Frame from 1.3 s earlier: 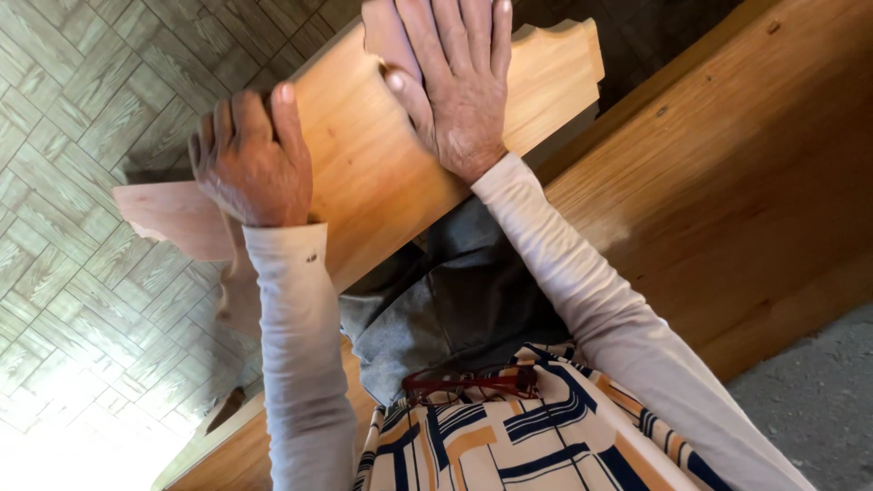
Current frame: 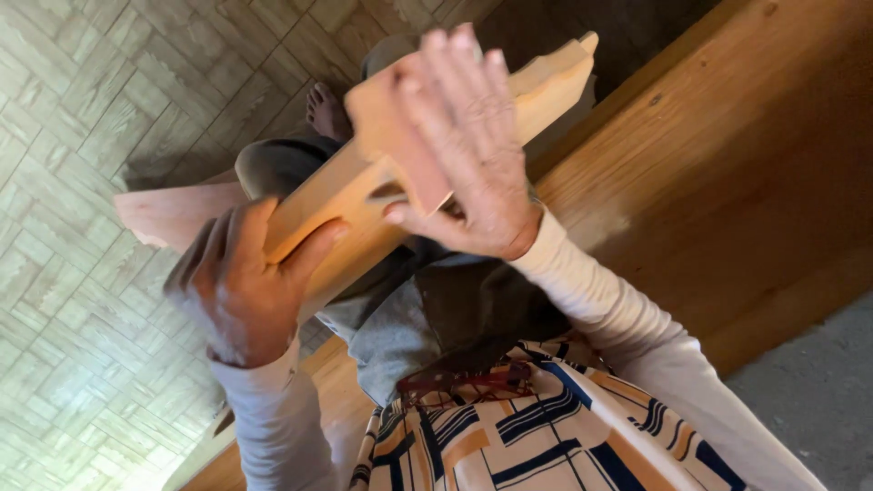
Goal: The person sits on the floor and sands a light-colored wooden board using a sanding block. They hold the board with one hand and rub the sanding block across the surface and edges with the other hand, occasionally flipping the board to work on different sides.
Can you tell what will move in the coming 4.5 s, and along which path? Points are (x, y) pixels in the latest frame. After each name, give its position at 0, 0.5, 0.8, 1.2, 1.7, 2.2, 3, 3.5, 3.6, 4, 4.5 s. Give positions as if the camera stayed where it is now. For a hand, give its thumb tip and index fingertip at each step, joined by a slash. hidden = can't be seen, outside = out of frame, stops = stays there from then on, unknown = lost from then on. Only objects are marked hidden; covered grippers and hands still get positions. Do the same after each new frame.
light-colored wooden board with scalloped ends: (366, 194) (351, 144) (340, 165) (369, 158) (373, 148) (380, 169) (383, 185) (383, 190) (384, 189) (386, 190) (387, 200)
reddish-brown piece of sandpaper: (406, 136) (433, 89) (393, 147) (451, 132) (488, 90) (580, 22) (541, 65) (481, 154) (466, 164) (493, 159) (497, 161)
left hand: (348, 221)/(274, 209) (307, 204)/(234, 192) (312, 217)/(243, 210) (330, 223)/(259, 211) (333, 228)/(259, 215) (345, 242)/(270, 231) (363, 263)/(290, 255) (378, 272)/(302, 263) (377, 274)/(303, 264) (386, 276)/(314, 267) (396, 288)/(329, 278)
right hand: (389, 214)/(409, 82) (434, 135)/(436, 51) (407, 182)/(390, 106) (434, 163)/(459, 91) (497, 108)/(479, 63) (582, 61)/outside (574, 111)/(540, 77) (461, 181)/(483, 123) (457, 212)/(475, 141) (497, 189)/(487, 141) (490, 185)/(489, 138)

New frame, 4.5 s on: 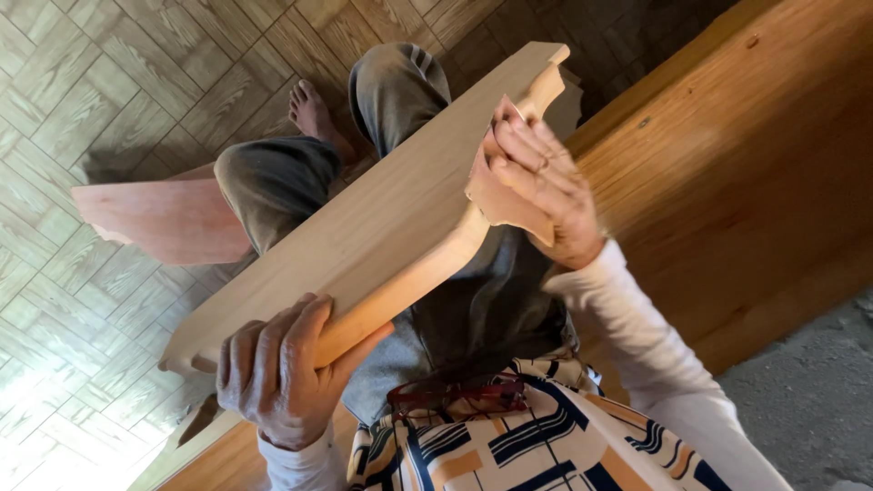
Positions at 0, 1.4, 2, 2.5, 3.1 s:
light-colored wooden board with scalloped ends: (386, 222) (357, 233) (315, 248) (293, 264) (285, 273)
reddish-brown piece of sandpaper: (501, 188) (486, 238) (429, 220) (446, 177) (420, 218)
left hand: (393, 314)/(323, 302) (378, 320)/(336, 293) (351, 295)/(288, 278) (320, 306)/(249, 287) (282, 322)/(234, 294)
right hand: (491, 210)/(495, 166) (497, 288)/(483, 208) (447, 245)/(422, 187) (452, 206)/(440, 138) (421, 256)/(425, 168)

